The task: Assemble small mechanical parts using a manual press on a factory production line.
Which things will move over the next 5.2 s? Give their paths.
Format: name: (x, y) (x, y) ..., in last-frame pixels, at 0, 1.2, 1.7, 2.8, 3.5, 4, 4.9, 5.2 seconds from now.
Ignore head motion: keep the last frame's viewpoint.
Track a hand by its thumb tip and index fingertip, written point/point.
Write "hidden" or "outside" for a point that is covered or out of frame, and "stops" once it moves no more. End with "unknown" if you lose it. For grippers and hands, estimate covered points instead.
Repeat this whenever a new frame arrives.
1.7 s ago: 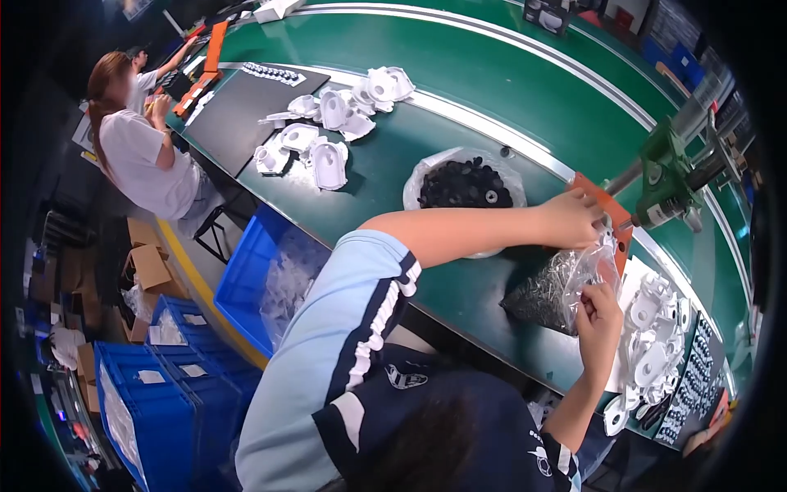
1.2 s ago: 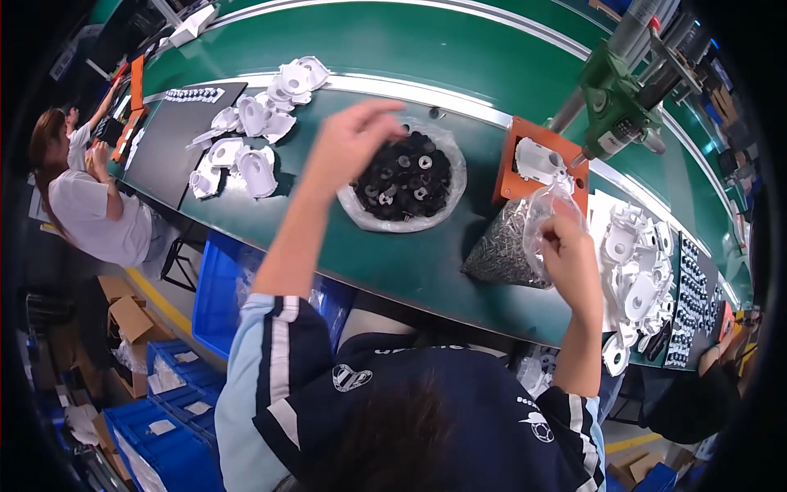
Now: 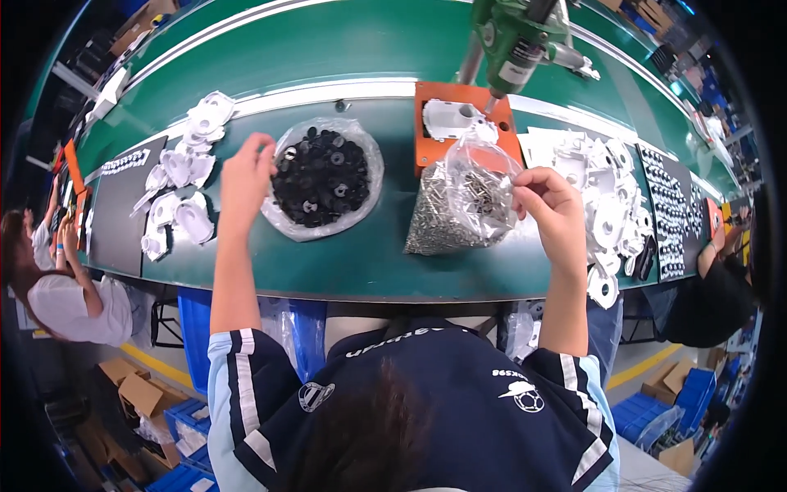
white plastic housing assembly: (455, 121) (455, 121) (459, 120) (454, 124) (428, 76) (394, 31) stops
white plastic cover: hidden hidden hidden hidden hidden (571, 163) (389, 261) (398, 259)
press lever with red knob: (568, 43) (568, 43) (568, 43) (602, 110) (573, 42) stops
small black cap: (272, 157) (475, 121) (477, 123) (477, 123) hidden hidden hidden hidden
small metal pin: (512, 184) (516, 110) (487, 120) hidden hidden hidden hidden hidden
left hand: (274, 148)/(275, 147) (478, 103)/(483, 101) (433, 138)/(451, 127) (442, 144)/(444, 138) (432, 77)/(419, 51) (261, 133)/(243, 126) (390, 190)/(419, 187) (373, 208)/(392, 219)
right hand: (517, 190)/(515, 184) (524, 115)/(518, 111) (487, 116)/(482, 106) (585, 173)/(589, 179) (588, 61)/(593, 50) (569, 151)/(573, 133) (436, 305)/(412, 276) (429, 291)/(418, 259)

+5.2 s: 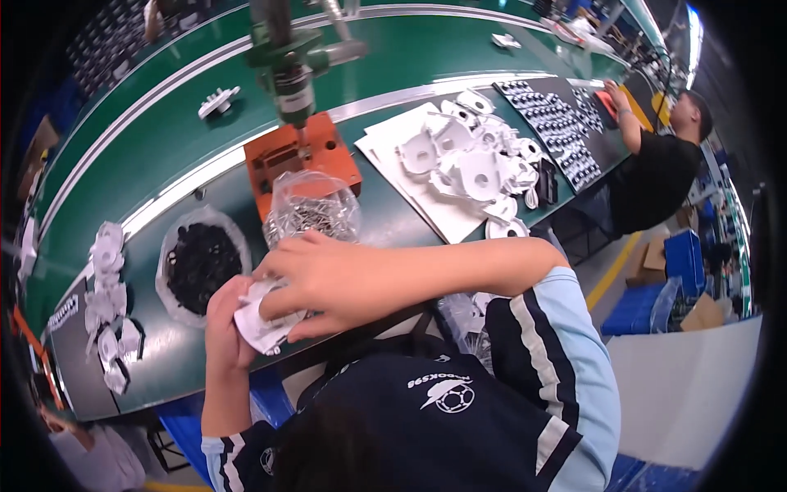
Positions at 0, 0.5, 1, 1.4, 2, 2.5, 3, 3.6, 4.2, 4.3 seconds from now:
white plastic housing: (264, 317) (257, 303) (242, 267) (274, 246) (237, 225) (288, 165) (285, 163) (295, 159) (294, 161) (284, 165)
white plastic cover: (264, 317) (256, 303) (256, 260) (288, 243) (244, 222) hidden hidden hidden hidden hidden
left hand: (232, 282)/(251, 284) (225, 269)/(247, 259) (250, 295)/(235, 268) (276, 300)/(275, 254) (242, 258)/(227, 236) (277, 180)/(277, 160) (278, 186)/(269, 166) (286, 186)/(284, 167) (279, 178)/(287, 165) (265, 169)/(274, 158)
right hand: (297, 333)/(272, 312) (292, 317)/(265, 297) (310, 287)/(270, 201) (294, 211)/(279, 180) (307, 207)/(300, 181) (321, 239)/(309, 226) (319, 239)/(310, 227) (318, 240)/(308, 229) (317, 235)/(309, 225) (317, 234)/(311, 225)

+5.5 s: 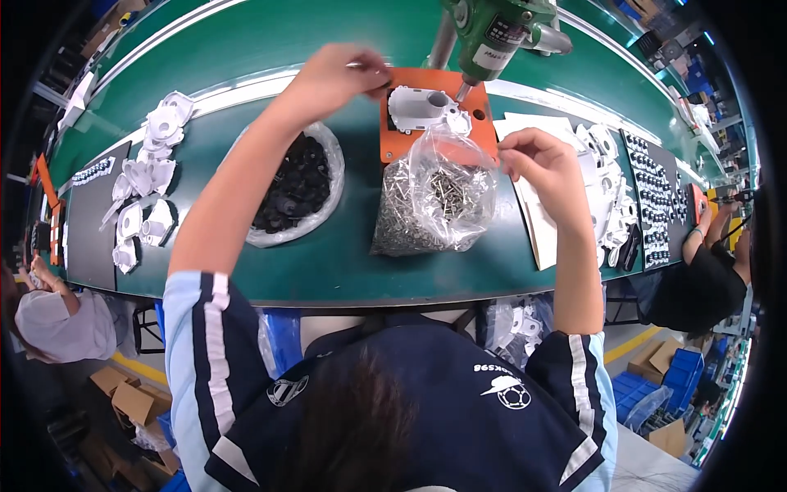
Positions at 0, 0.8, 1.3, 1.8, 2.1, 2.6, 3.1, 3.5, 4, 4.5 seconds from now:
white plastic housing: (425, 112) (425, 112) (431, 111) (433, 112) (461, 116) (414, 114) (426, 104) (349, 26) (333, 32) (333, 32)
white plastic housing: hidden hidden hidden hidden hidden (156, 223) (156, 223) (156, 223) (150, 223) (212, 196)
white plastic cover: (550, 168) (550, 168) (550, 168) (550, 168) (550, 168) (550, 168) (550, 168) (550, 168) (574, 156) (428, 200)
press lever with red knob: (555, 27) (555, 27) (555, 27) (555, 27) (555, 27) (581, 97) (568, 14) outside stops
small black cap: (384, 86) (453, 110) (453, 110) (453, 110) (453, 110) (453, 110) hidden hidden hidden hidden
small metal pin: (498, 149) (465, 109) (462, 110) (458, 110) hidden hidden hidden hidden hidden hidden
left hand: (384, 76)/(382, 73) (438, 82)/(440, 80) (406, 136)/(421, 121) (410, 136)/(417, 122) (439, 134)/(438, 126) (401, 137)/(399, 127) (438, 114)/(438, 73) (354, 34)/(339, 2) (153, 211)/(138, 202) (194, 195)/(187, 174)
right hand: (506, 155)/(502, 148) (477, 104)/(472, 98) (465, 105)/(461, 95) (458, 106)/(455, 87) (530, 61)/(523, 52) (511, 170)/(529, 172) outside (555, 188)/(551, 152) (571, 164)/(578, 146) (458, 147)/(428, 141)

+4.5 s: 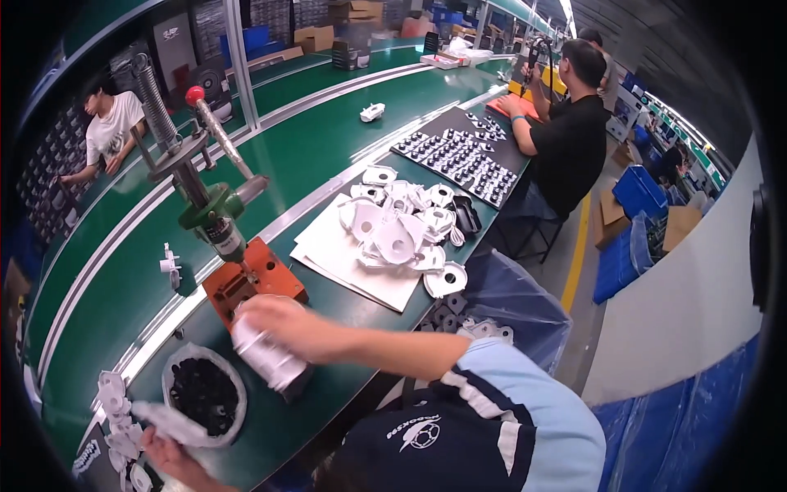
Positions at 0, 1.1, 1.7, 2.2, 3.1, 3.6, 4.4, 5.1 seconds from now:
white plastic housing: (170, 422) (213, 388) (210, 321) (240, 279) (247, 289) stops
white plastic cover: (267, 351) (255, 355) (223, 314) hidden hidden hidden hidden hidden
left hand: (165, 432)/(152, 421) (222, 391)/(199, 367) (228, 350)/(216, 348) (240, 308)/(240, 294) (239, 326)/(232, 301) (199, 395)/(191, 383) (179, 391)/(173, 382) (189, 380)/(186, 374)
right hand: (249, 314)/(239, 320) (222, 339)/(207, 331) (253, 344)/(248, 274) (280, 352)/(273, 337) (275, 347)/(267, 332) (263, 330)/(257, 318) (275, 315)/(273, 312) (286, 307)/(281, 306)

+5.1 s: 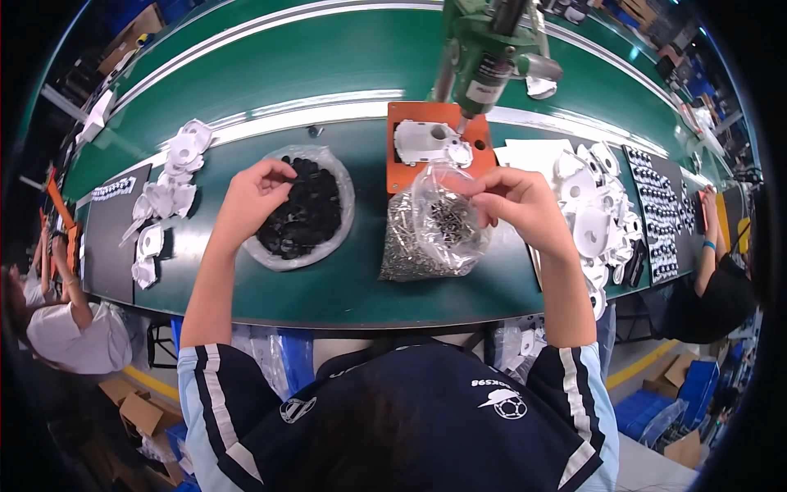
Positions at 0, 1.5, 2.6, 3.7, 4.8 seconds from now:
white plastic housing: (430, 143) (441, 142) (434, 137) (352, 74) (421, 38)
white plastic housing: hidden hidden (152, 237) (152, 237) (347, 174)
white plastic cover: hidden hidden hidden (582, 218) (381, 220)
small black cap: (283, 180) (458, 140) (458, 140) hidden hidden
small metal pin: (467, 197) (461, 139) hidden hidden hidden
left hand: (290, 184)/(292, 175) (414, 130)/(418, 121) (405, 163)/(408, 154) (373, 84)/(361, 56) (322, 218)/(308, 179)
right hand: (480, 200)/(473, 193) (468, 133)/(456, 114) (579, 116)/(566, 102) (580, 245)/(586, 216) (390, 208)/(392, 156)

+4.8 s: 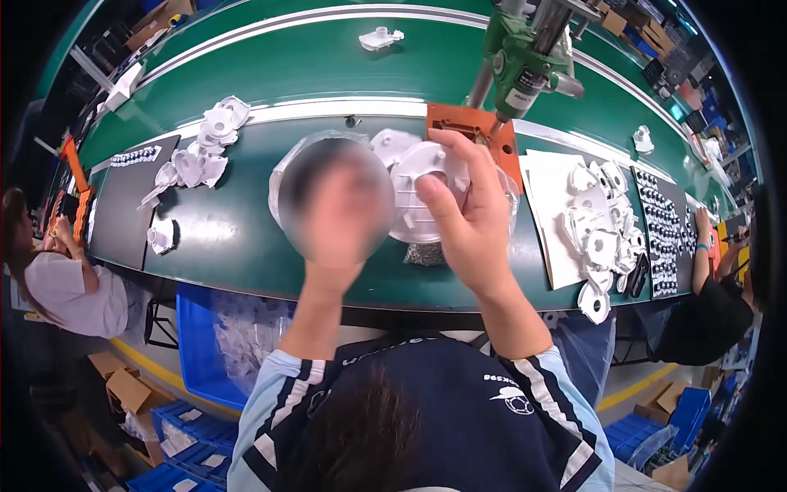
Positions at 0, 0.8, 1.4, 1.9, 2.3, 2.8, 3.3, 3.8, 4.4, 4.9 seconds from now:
white plastic housing: (391, 154) (424, 177) (439, 118) (472, 141) (466, 142) stops
white plastic cover: (424, 191) (443, 195) (441, 122) hidden hidden hidden hidden hidden hidden hidden
small black cap: hidden hidden hidden hidden hidden hidden hidden (471, 122) (476, 143) (478, 144)
small metal pin: hidden hidden hidden hidden hidden hidden hidden hidden (518, 158) (485, 143)
left hand: (367, 189)/(356, 155) (427, 225)/(417, 193) (418, 134)/(420, 118) (448, 158)/(455, 148) (449, 159)/(469, 150) (336, 196)/(335, 176) (331, 177)/(330, 170) (467, 112)/(461, 110) (477, 137)/(482, 123) (441, 158)/(451, 147)
right hand: (434, 180)/(437, 138) (428, 201)/(446, 138) (481, 203)/(484, 173) (468, 229)/(467, 212) (469, 217)/(466, 203) (466, 211)/(466, 201) (469, 207)/(469, 198) (471, 210)/(463, 197) (519, 162)/(520, 166) (488, 137)/(489, 140)

